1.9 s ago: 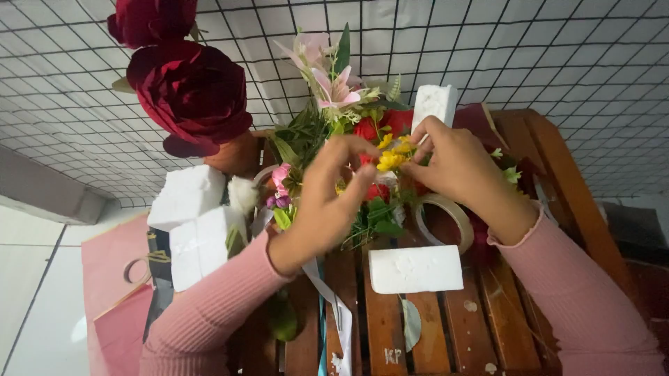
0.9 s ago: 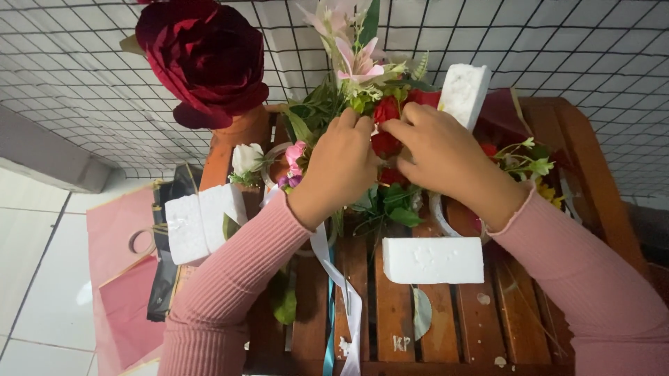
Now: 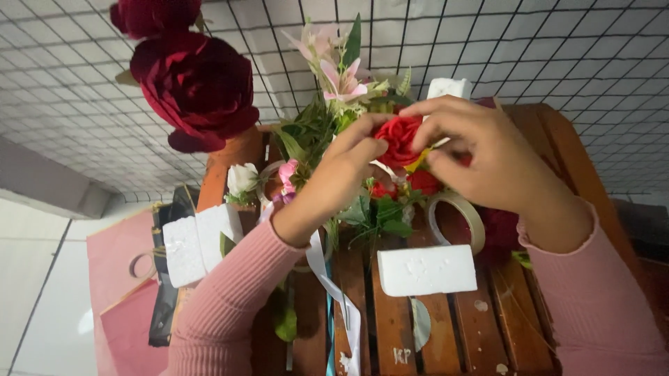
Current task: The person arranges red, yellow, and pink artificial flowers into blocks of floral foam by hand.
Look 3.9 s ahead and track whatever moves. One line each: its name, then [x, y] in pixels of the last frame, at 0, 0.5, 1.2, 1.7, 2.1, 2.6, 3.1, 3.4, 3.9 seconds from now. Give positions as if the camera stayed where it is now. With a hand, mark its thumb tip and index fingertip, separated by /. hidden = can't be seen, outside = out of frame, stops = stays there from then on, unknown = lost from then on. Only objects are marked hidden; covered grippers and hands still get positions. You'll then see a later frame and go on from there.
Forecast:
red artificial rose: [399, 141] [399, 147] [398, 154] [398, 155] [396, 158] [399, 148] [400, 163] [394, 158] [396, 153]
left hand: [384, 144]/[403, 128] [388, 156]/[405, 132] [376, 140]/[398, 128] [379, 137]/[404, 135] [416, 171]/[406, 141] [383, 147]/[394, 133] [387, 147]/[405, 140] [405, 154]/[404, 145] [381, 152]/[401, 141]
right hand: [434, 152]/[423, 163] [403, 156]/[404, 139] [412, 128]/[413, 151] [413, 144]/[407, 135] [408, 166]/[401, 135] [421, 135]/[423, 160] [414, 163]/[413, 154] [414, 154]/[420, 157] [409, 141]/[431, 161]

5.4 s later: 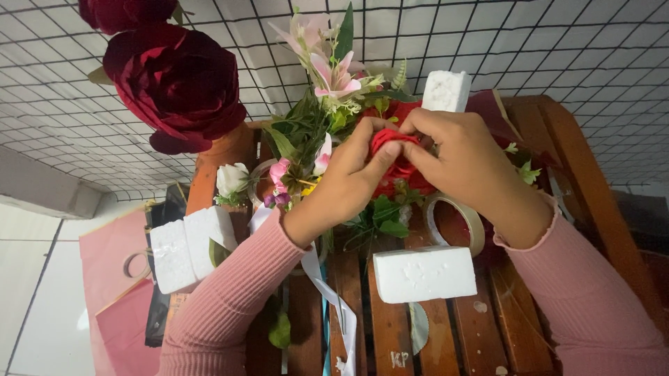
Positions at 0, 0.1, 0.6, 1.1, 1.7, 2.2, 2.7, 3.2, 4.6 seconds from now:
left hand: [393, 142]/[400, 134] [400, 154]/[399, 136] [383, 136]/[400, 137] [382, 137]/[395, 137] [386, 141]/[393, 141] [402, 166]/[393, 140] [381, 135]/[385, 137] [387, 132]/[383, 144] [385, 153]/[386, 136]
right hand: [405, 141]/[403, 145] [400, 135]/[404, 148] [395, 143]/[399, 144] [407, 134]/[415, 148] [414, 160]/[401, 141] [395, 132]/[415, 156] [415, 151]/[401, 145] [395, 155]/[393, 145] [410, 147]/[391, 140]

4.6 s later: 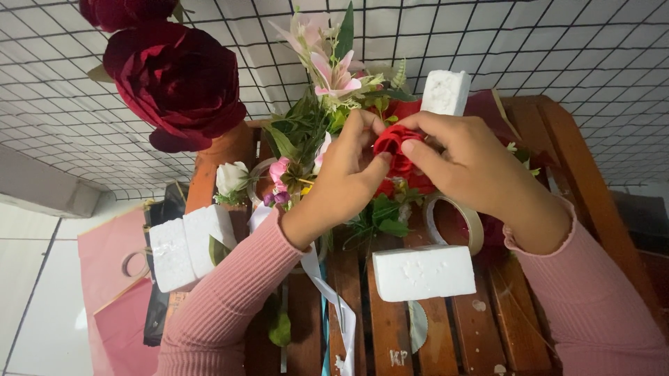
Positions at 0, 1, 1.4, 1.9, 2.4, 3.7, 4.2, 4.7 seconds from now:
red artificial rose: [397, 148] [394, 164] [388, 157] [376, 155] [393, 170] [400, 178] [389, 166] [400, 173]
yellow artificial flower sprig: hidden hidden hidden hidden [411, 132] [413, 143] [419, 142] [427, 135]
wide white foam block: [423, 274] [423, 274] [423, 274] [423, 274] [423, 274] [418, 281] [431, 335] [431, 335]
narrow white foam block: [445, 94] [445, 94] [445, 94] [445, 94] [445, 94] [436, 108] [442, 103] [439, 101]
left hand: [386, 154]/[387, 136] [399, 146]/[396, 145] [387, 134]/[381, 140] [383, 151]/[397, 149] [376, 169]/[404, 146] [393, 171]/[404, 176] [376, 157]/[387, 167] [386, 165]/[400, 177]
right hand: [411, 148]/[392, 141] [393, 134]/[400, 153] [403, 166]/[378, 134] [404, 185]/[366, 165] [398, 187]/[400, 182] [412, 202]/[415, 199] [408, 191]/[411, 200] [419, 191]/[420, 192]

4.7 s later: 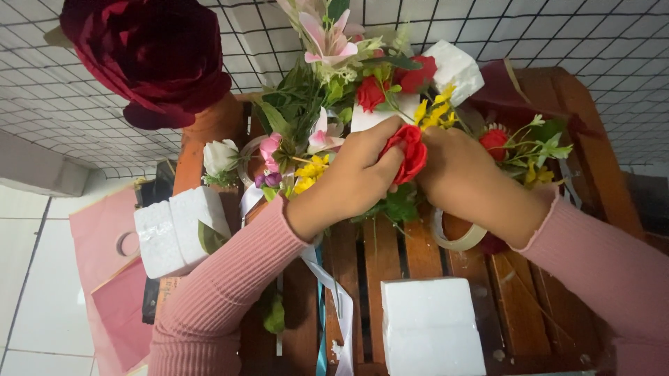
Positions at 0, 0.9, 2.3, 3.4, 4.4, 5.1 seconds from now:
red artificial rose: [407, 153] [409, 162] [400, 175] [407, 181] stops
yellow artificial flower sprig: [436, 111] [432, 127] [454, 117] stops
left hand: [393, 145]/[408, 158] [397, 150]/[406, 160] [396, 183]/[394, 143] [399, 190]/[408, 151] [416, 191]/[411, 151] [397, 177]/[412, 148]
right hand: [425, 173]/[426, 173] [422, 204]/[430, 208] [415, 191]/[396, 155] [421, 178]/[399, 159] [421, 193]/[403, 157] [425, 186]/[405, 162]

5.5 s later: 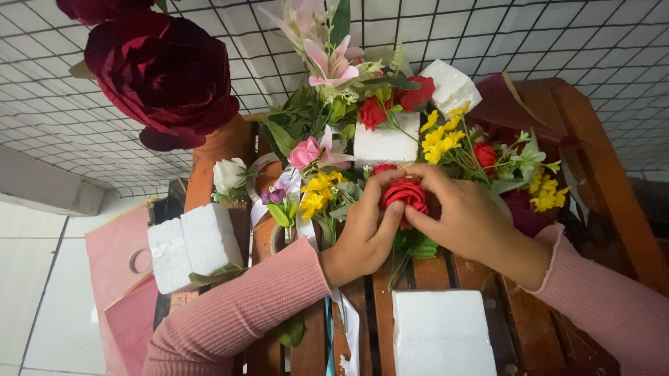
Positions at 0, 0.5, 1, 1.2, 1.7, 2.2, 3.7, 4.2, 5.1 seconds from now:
left hand: [396, 200]/[405, 171] [396, 201]/[402, 174] [400, 196]/[402, 194] [393, 193]/[401, 200] [382, 189]/[393, 186] [390, 194]/[405, 193] [402, 209]/[406, 190] [397, 203]/[406, 189] [393, 201]/[401, 194]
right hand: [413, 210]/[409, 174] [419, 188]/[424, 199] [413, 206]/[416, 194] [419, 193]/[421, 202] [424, 183]/[412, 187] [409, 210]/[410, 186] [417, 203]/[409, 185] [416, 206]/[412, 187] [424, 193]/[411, 184]

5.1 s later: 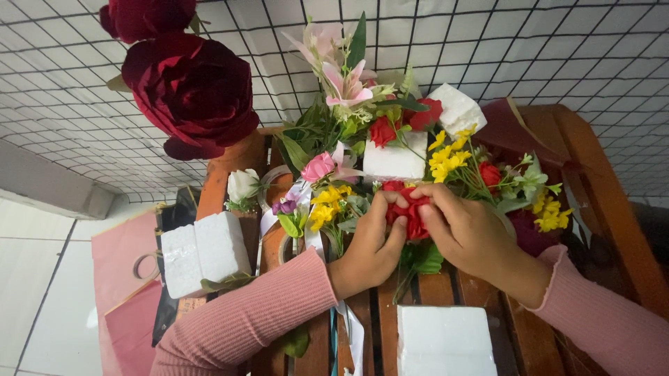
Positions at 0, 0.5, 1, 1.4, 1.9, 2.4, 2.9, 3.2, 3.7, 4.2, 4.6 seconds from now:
right hand: [429, 207]/[417, 197] [434, 204]/[418, 194] [431, 203]/[412, 192] [421, 213]/[411, 194] [416, 216]/[412, 194] [415, 214]/[409, 185] [426, 207]/[413, 173] [424, 210]/[411, 177] [418, 219]/[407, 179] [439, 211]/[414, 179] [436, 214]/[413, 182]

